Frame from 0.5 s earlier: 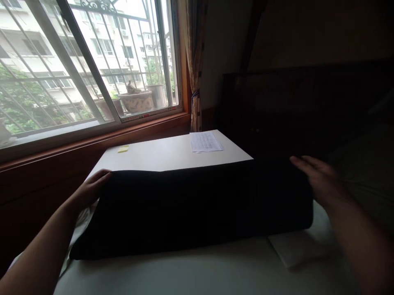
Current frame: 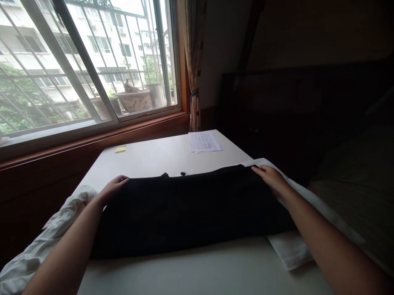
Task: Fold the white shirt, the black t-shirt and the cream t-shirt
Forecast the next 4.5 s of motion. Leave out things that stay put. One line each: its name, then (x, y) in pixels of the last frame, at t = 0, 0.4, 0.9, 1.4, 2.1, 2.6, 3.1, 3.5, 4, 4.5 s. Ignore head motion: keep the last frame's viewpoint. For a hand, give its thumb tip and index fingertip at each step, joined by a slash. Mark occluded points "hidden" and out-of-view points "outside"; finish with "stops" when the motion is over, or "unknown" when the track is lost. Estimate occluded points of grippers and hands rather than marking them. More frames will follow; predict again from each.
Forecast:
black t-shirt with pink lettering: (190, 210) (188, 210) (186, 213) (185, 214) (190, 210) (188, 211) (184, 212) (185, 214) (184, 220) (186, 218)
left hand: (133, 179)/(130, 181) (124, 180)/(123, 179) (107, 193)/(109, 189) (103, 200)/(103, 194) (130, 182)/(128, 179) (123, 188)/(123, 185) (111, 191)/(114, 174) unknown

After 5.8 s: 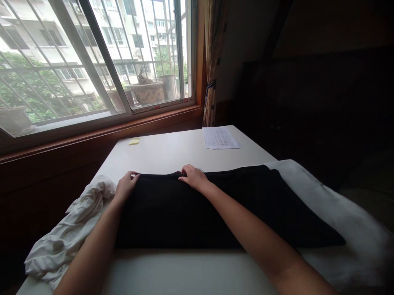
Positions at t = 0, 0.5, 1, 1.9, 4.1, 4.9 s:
black t-shirt with pink lettering: (202, 209) (201, 210) (203, 208) (199, 205) (201, 248) (199, 239)
right hand: (180, 179)/(183, 175) (252, 175)/(253, 172) (269, 165)/(270, 164) (257, 162)/(260, 162) (302, 224)/(289, 212) (259, 187)/(254, 174)

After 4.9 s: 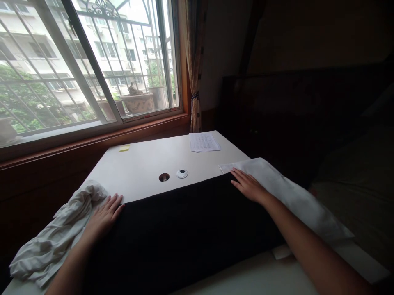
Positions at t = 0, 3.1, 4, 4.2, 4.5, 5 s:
right hand: (232, 181)/(230, 171) (247, 177)/(248, 178) (260, 191)/(256, 183) (267, 197)/(263, 181) (273, 207)/(270, 190) unknown

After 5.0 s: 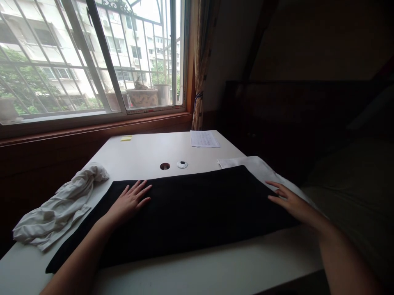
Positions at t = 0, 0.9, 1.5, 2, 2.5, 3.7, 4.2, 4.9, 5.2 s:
black t-shirt with pink lettering: (183, 215) (155, 218) (156, 217) (176, 210) (175, 211) (180, 210) (176, 210) (167, 211) (167, 210)
left hand: (148, 199)/(151, 186) (134, 195)/(138, 184) (134, 196)/(137, 184) (127, 198)/(132, 181) (130, 197)/(141, 195) unknown

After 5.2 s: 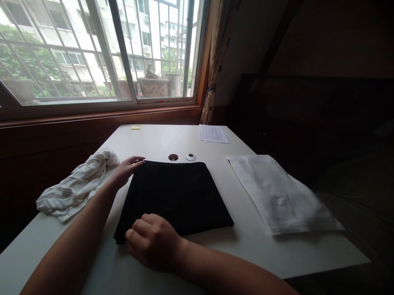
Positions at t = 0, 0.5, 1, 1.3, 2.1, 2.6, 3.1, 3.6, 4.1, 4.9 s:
left hand: (147, 163)/(146, 160) (146, 169)/(144, 167) (145, 172)/(141, 171) (146, 165)/(141, 165) (143, 163)/(139, 158) (159, 170)/(162, 164) (164, 179)/(163, 166) (147, 175)/(147, 165) (200, 205)/(201, 187) (148, 223)/(149, 202)
right hand: (127, 243)/(134, 242) (139, 243)/(139, 240) (156, 219)/(155, 217) (192, 169)/(189, 167) (195, 163)/(196, 164) (185, 173)/(182, 170) (185, 177)/(184, 166) (208, 174)/(207, 166) (211, 175)/(204, 171) (196, 194)/(190, 179)

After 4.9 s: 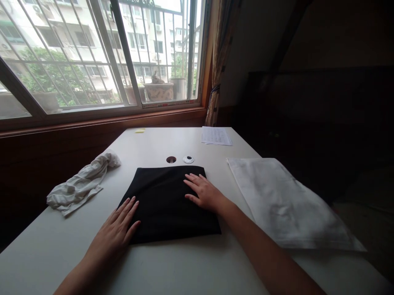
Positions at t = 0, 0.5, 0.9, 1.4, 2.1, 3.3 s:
left hand: (137, 223)/(139, 202) (124, 221)/(131, 204) (169, 200)/(175, 186) (164, 174)/(164, 165) (162, 174)/(160, 165) (144, 173)/(143, 165)
right hand: (186, 197)/(183, 182) (180, 252)/(164, 228) (175, 275)/(155, 249) (176, 244)/(168, 239) (171, 203)/(170, 187) (198, 172)/(200, 165)

